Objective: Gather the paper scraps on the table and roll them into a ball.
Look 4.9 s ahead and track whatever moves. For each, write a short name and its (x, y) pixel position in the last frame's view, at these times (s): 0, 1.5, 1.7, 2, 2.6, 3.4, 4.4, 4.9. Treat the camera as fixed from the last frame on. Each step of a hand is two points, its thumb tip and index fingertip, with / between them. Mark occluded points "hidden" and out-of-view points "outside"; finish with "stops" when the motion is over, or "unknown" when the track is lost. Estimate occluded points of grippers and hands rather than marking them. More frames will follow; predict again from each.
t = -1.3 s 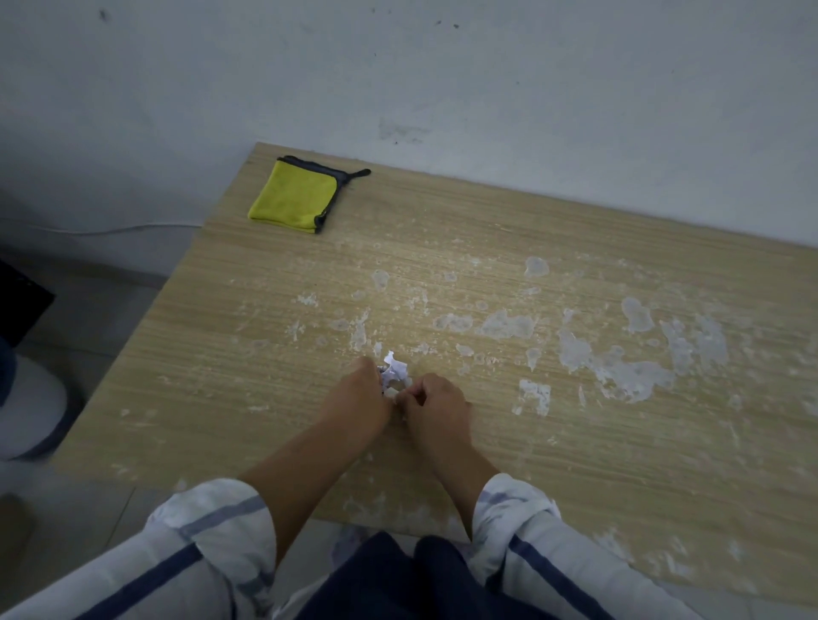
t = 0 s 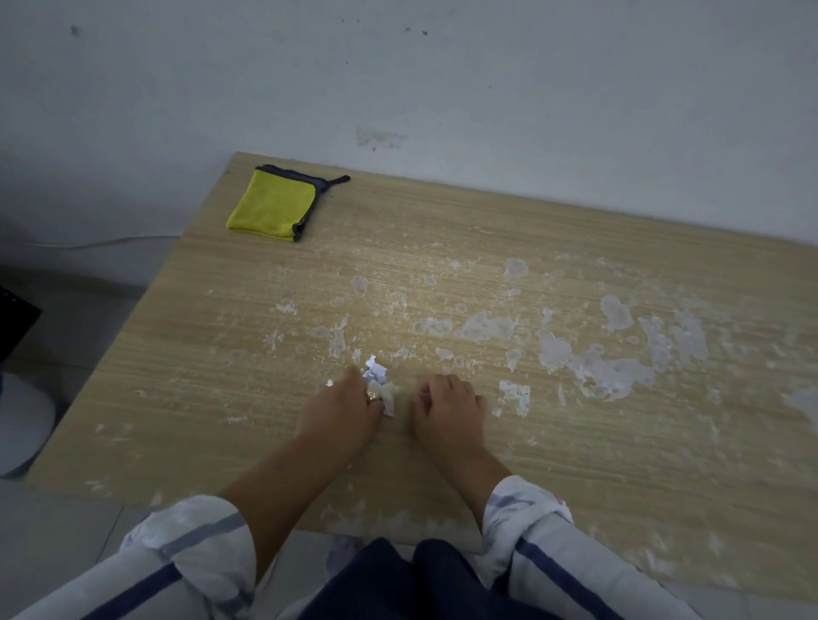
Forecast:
crumpled paper scraps: (374, 382) (350, 387) stops
left hand: (379, 393)/(361, 384) (481, 418)/(469, 373) (503, 415)/(488, 369) (546, 414)/(531, 369) (592, 408)/(578, 364) (680, 411)/(664, 378) (668, 387)/(663, 385) (675, 385)/(673, 386)
right hand: (423, 391)/(426, 398) (507, 410)/(505, 389) (527, 414)/(531, 392) (571, 418)/(573, 396) (641, 417)/(644, 402) (697, 406)/(713, 392) stops

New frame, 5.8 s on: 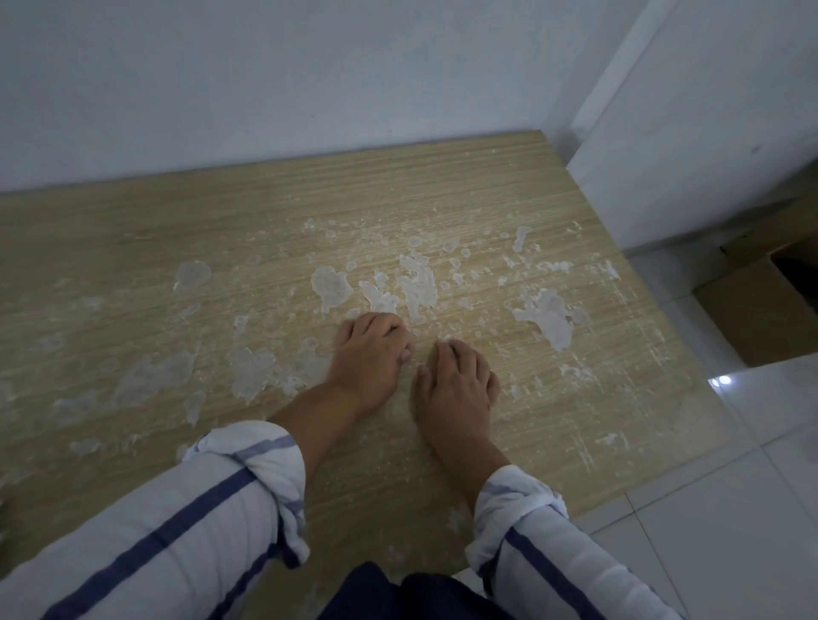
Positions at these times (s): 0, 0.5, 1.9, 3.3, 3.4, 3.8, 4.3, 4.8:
left hand: (402, 348)/(404, 351) (390, 344)/(395, 349) outside outside (40, 513)/(53, 492) (226, 456)/(217, 406) (302, 395)/(292, 351) (306, 390)/(296, 345)
right hand: (425, 367)/(441, 342) (424, 364)/(444, 339) outside (137, 490)/(139, 476) (150, 483)/(152, 463) (251, 442)/(253, 417) (323, 366)/(334, 346) (324, 352)/(332, 350)

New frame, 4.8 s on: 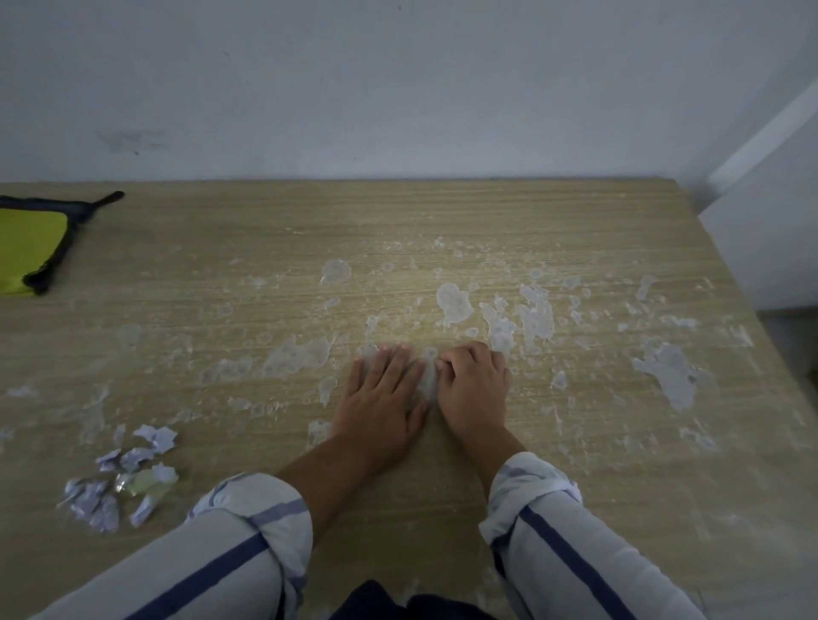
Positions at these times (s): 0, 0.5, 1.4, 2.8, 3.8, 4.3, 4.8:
small piece of tape with white paper: hidden hidden hidden hidden (468, 339) (482, 366) (449, 390)
right hand: (442, 363)/(447, 363) (452, 353)/(453, 356) (442, 351)/(451, 333) (456, 344)/(457, 343) (476, 344)/(480, 339) (484, 374)/(495, 370) (452, 391)/(463, 387)

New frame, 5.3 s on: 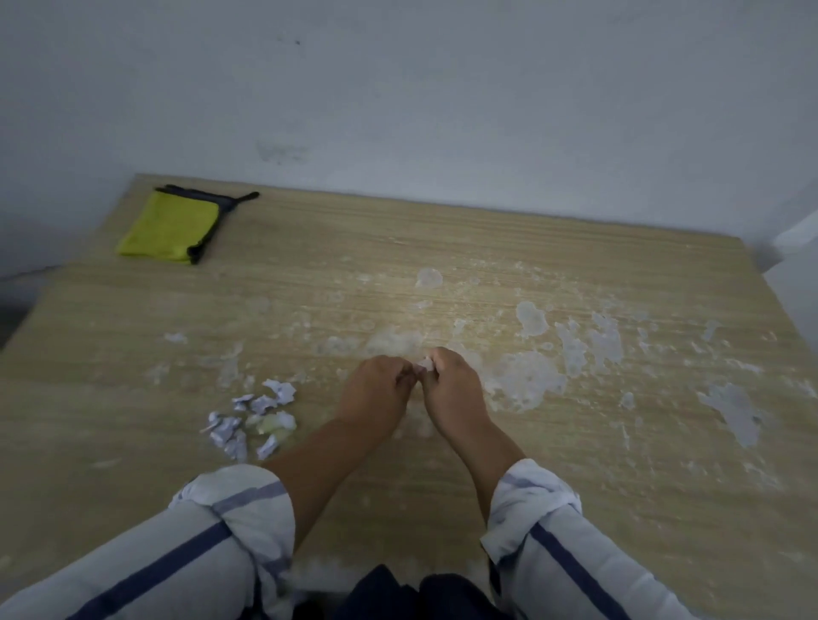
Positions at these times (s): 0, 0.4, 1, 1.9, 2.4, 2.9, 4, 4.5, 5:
crumpled paper scraps: (252, 421) (252, 421) (264, 410) (274, 412) (246, 416) stops
small piece of tape with white paper: (423, 367) (271, 398) hidden hidden hidden hidden hidden hidden hidden
left hand: (412, 367)/(414, 382) (261, 398)/(264, 403) (237, 421)/(246, 399) (243, 410)/(258, 394) (297, 402)/(316, 385) (421, 390)/(410, 350) (483, 357)/(476, 329) (487, 357)/(489, 336) (489, 356)/(491, 339)
right hand: (422, 364)/(429, 377) (280, 397)/(276, 406) (279, 420)/(279, 397) (278, 414)/(280, 408) (342, 405)/(340, 391) (443, 382)/(444, 368) (497, 340)/(508, 336) (511, 348)/(503, 335) (512, 349)/(509, 337)

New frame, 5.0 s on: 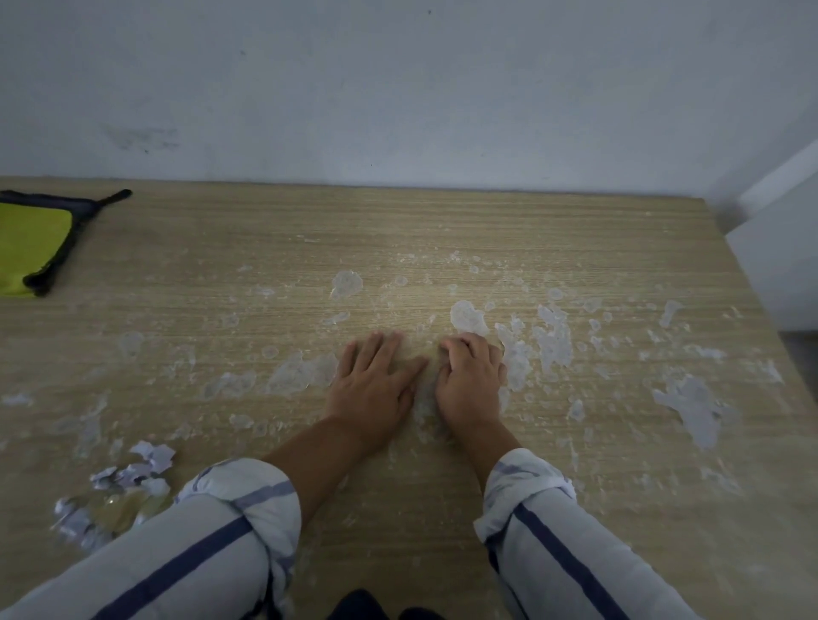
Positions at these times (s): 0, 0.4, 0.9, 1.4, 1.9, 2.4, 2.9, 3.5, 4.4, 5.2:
crumpled paper scraps: (116, 493) (116, 493) (116, 493) (116, 493) (116, 493) (116, 493) (116, 493) (133, 486) (123, 490) (134, 485)
left hand: (415, 379)/(421, 352) (422, 351)/(428, 335) (424, 340)/(422, 339) (411, 333)/(413, 339) (384, 347)/(383, 357) (288, 399)/(289, 405) (68, 476)/(84, 434) (119, 505)/(116, 454) (94, 496)/(111, 451) (108, 481)/(75, 529)
right hand: (447, 362)/(444, 346) (450, 357)/(447, 346) (445, 349)/(444, 349) (449, 357)/(444, 348) (428, 357)/(423, 369) (302, 390)/(304, 374) (148, 453)/(145, 446) (138, 481)/(140, 478) (134, 481)/(117, 473) (150, 474)/(160, 464)

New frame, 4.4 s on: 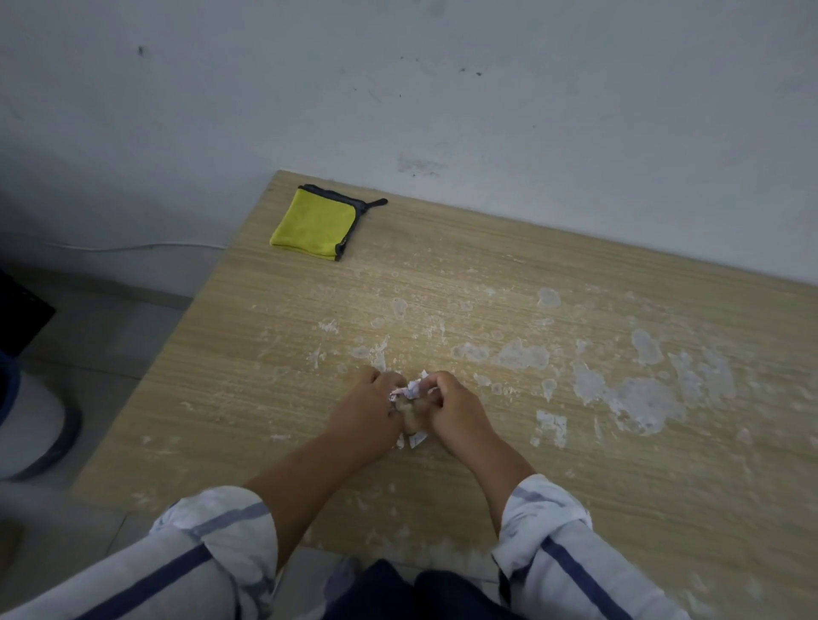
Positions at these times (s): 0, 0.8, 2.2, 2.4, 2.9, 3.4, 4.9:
crumpled paper scraps: (409, 407) (424, 403) (404, 409) (395, 414) (390, 400) (385, 394) (390, 400)
left hand: (400, 403)/(404, 376) (411, 395)/(405, 419) (393, 423)/(389, 383) (390, 408)/(388, 381) (401, 404)/(405, 405) (392, 404)/(379, 372) (386, 393)/(386, 395)
right hand: (423, 401)/(417, 390) (439, 397)/(443, 392) (403, 425)/(420, 359) (392, 449)/(398, 371) (395, 414)/(395, 386) (395, 409)/(389, 388) (388, 397)/(380, 401)

